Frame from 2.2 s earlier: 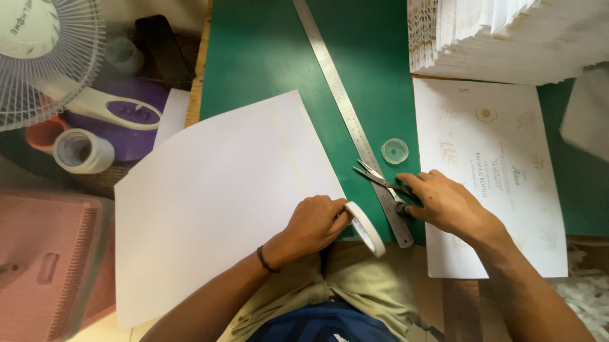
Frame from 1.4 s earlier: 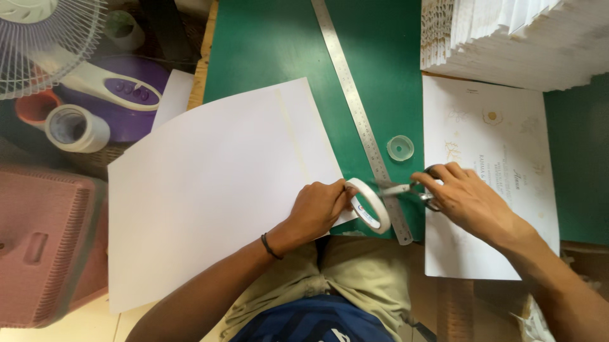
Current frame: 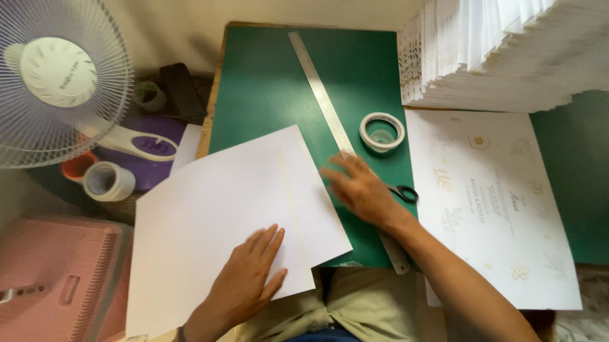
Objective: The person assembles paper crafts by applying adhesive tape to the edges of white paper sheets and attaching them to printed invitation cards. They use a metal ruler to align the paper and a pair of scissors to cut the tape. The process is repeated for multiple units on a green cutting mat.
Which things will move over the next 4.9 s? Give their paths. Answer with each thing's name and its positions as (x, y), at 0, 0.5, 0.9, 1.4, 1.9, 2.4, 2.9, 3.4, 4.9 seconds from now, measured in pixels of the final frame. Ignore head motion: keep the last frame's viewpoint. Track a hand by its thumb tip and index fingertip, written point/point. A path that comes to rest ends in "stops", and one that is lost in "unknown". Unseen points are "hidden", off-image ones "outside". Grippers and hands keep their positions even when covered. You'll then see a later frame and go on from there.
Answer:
floral printed invitation sheets: (228, 228) (230, 201) (244, 213) (251, 237) (330, 161) (346, 254) (356, 271) (284, 226) (301, 223)
left hand: (284, 274)/(278, 231) (185, 215)/(200, 209) (161, 274)/(169, 275) (136, 299)/(152, 299) (210, 190)/(209, 163) (166, 224)/(178, 204) (177, 230)/(195, 230) (195, 127)/(201, 128) (245, 157)/(229, 137)
right hand: (329, 192)/(323, 173) (337, 200)/(338, 185) (366, 226)/(356, 237) (321, 238)/(317, 230) (422, 203)/(414, 183) (541, 226)/(519, 196) (568, 237)/(531, 219) (333, 107)/(341, 121) (318, 134)/(320, 128)

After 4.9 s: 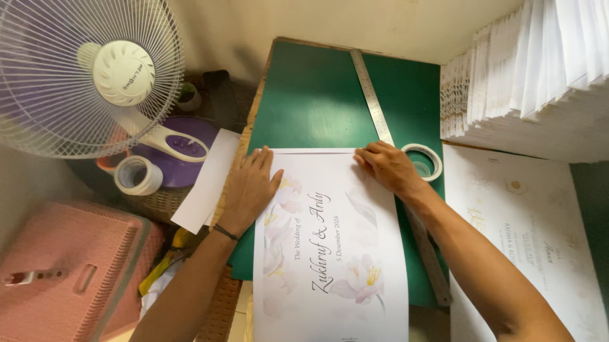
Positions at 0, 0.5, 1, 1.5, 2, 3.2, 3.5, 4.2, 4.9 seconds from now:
floral printed invitation sheets: (328, 247) (328, 250) (322, 246) (325, 253) (333, 241) (332, 243) (331, 244) (342, 148) (330, 236)
left hand: (282, 172)/(268, 150) (285, 177)/(266, 155) (289, 177)/(266, 154) (288, 177)/(266, 156) (288, 177)/(266, 156) (282, 171)/(275, 146) (288, 170)/(273, 147) (255, 156)/(266, 147) (271, 164)/(269, 158)
right hand: (357, 159)/(359, 153) (294, 180)/(286, 166) (266, 137)/(268, 133) (268, 142)/(274, 137) (389, 196)/(391, 183) (319, 159)/(324, 154) (365, 170)/(373, 168) (348, 198)/(332, 184) (344, 130)/(349, 108)

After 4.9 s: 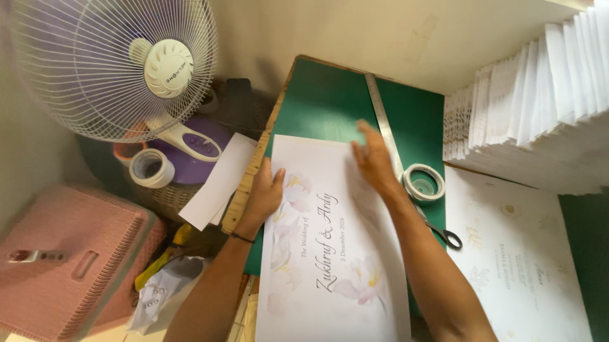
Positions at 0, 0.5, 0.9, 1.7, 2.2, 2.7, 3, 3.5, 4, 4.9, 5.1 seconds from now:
left hand: (282, 169)/(280, 163) (310, 154)/(307, 150) (303, 174)/(299, 155) (289, 178)/(278, 159) (298, 181)/(277, 158) (298, 180)/(280, 157) (299, 179)/(280, 158) (302, 177)/(279, 156) (296, 175)/(284, 148) (309, 209)/(291, 177) (325, 312)/(336, 269)
right hand: (352, 142)/(358, 123) (325, 158)/(319, 152) (337, 164)/(341, 164) (283, 152)/(284, 150) (278, 153)/(283, 140) (307, 155)/(310, 149) (494, 243)/(501, 237) unknown

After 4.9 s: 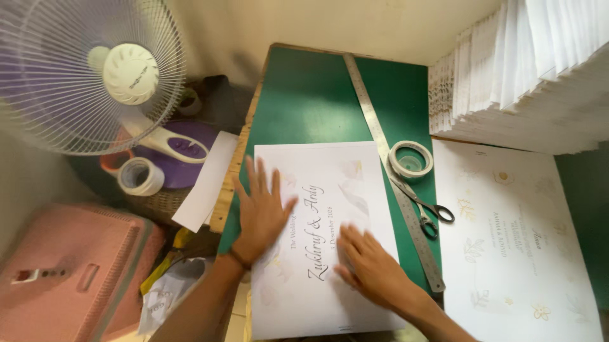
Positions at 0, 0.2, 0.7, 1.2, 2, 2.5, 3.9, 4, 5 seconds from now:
floral printed invitation sheets: (325, 237) (325, 234) (321, 229) (322, 185) (321, 188) (317, 180) (319, 186) (312, 190) (329, 178)
long metal ruler: (387, 163) (387, 163) (382, 172) (332, 173) (332, 176) (331, 169) (335, 178) (334, 179) (355, 180)
left hand: (298, 201)/(277, 171) (323, 300)/(331, 257) (329, 305)/(350, 271) (325, 166)/(305, 126) (328, 132)/(317, 105) (330, 129)/(318, 103) (333, 191)/(324, 130) (333, 190)/(325, 130) (320, 147)/(307, 128)
right hand: (340, 265)/(346, 236) (406, 283)/(415, 249) (414, 297)/(404, 257) (348, 298)/(352, 259) (342, 274)/(347, 240) (345, 264)/(357, 226) (378, 128)/(338, 129) (345, 80)/(329, 89) (393, 328)/(364, 293)

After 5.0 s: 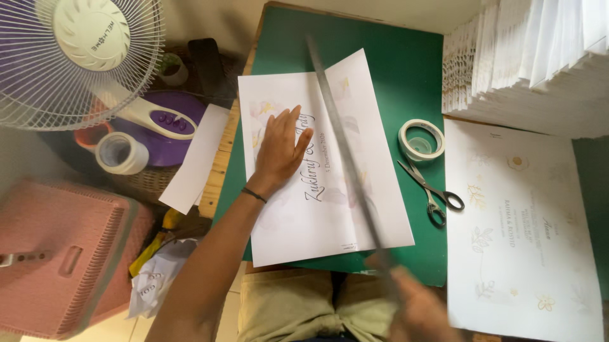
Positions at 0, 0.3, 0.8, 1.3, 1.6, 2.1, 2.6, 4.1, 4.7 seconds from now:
floral printed invitation sheets: (322, 163) (320, 162) (294, 170) (297, 167) (299, 169) (296, 168) (297, 172) (297, 188) (301, 175)
long metal ruler: (350, 169) (388, 132) (329, 158) (327, 166) (330, 162) (327, 160) (343, 176) (351, 151) (333, 165)
small clear plastic disc: (419, 147) (419, 147) (419, 147) (359, 168) (344, 140) (324, 103) (380, 278) (403, 186) (403, 186)
left hand: (311, 129)/(298, 106) (311, 131)/(299, 109) (338, 179)/(328, 127) (338, 191)/(328, 133) (341, 196)/(322, 130) (338, 199)/(316, 125) (347, 203)/(336, 136) (308, 118)/(290, 85) (323, 110)/(307, 82)
right hand: (385, 328)/(355, 289) (414, 268)/(415, 231) (375, 202)/(380, 199) (372, 175)/(357, 161) (350, 119)/(332, 106) (323, 92)/(325, 94) (384, 296)/(376, 279) (387, 277)/(376, 232) (347, 270)/(354, 239)

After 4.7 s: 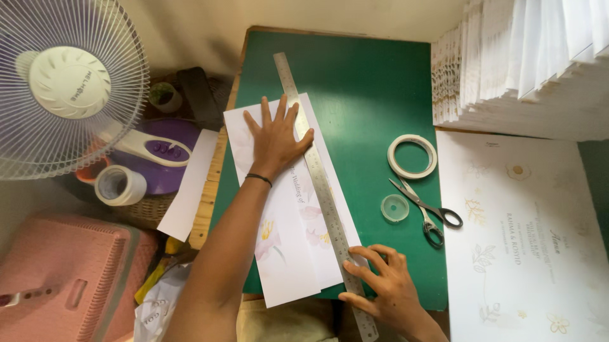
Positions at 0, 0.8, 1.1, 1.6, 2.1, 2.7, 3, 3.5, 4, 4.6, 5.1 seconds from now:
long metal ruler: (323, 190) (323, 185) (327, 188) (326, 181) (326, 184) (325, 194) (344, 170) (321, 177) (321, 190) (325, 192) (331, 194)
small clear plastic disc: (395, 207) (395, 207) (395, 207) (395, 207) (395, 207) (395, 207) (395, 207) (395, 207) (339, 178) (324, 146) (398, 278)
left hand: (311, 134)/(294, 106) (315, 137)/(295, 108) (327, 198)/(303, 129) (330, 198)/(304, 129) (325, 198)/(314, 144) (329, 192)/(302, 132) (329, 196)/(327, 149) (332, 198)/(318, 140) (334, 216)/(316, 155) (332, 221)/(306, 148) (335, 221)/(318, 158)
right hand: (340, 299)/(347, 267) (343, 293)/(352, 258) (347, 289)/(354, 256) (391, 255)/(369, 233) (314, 84)/(304, 92) (373, 323)/(356, 308) (401, 288)/(397, 253) (365, 285)/(361, 255) (345, 195)/(332, 184) (323, 148)/(323, 146) (399, 300)/(395, 279)

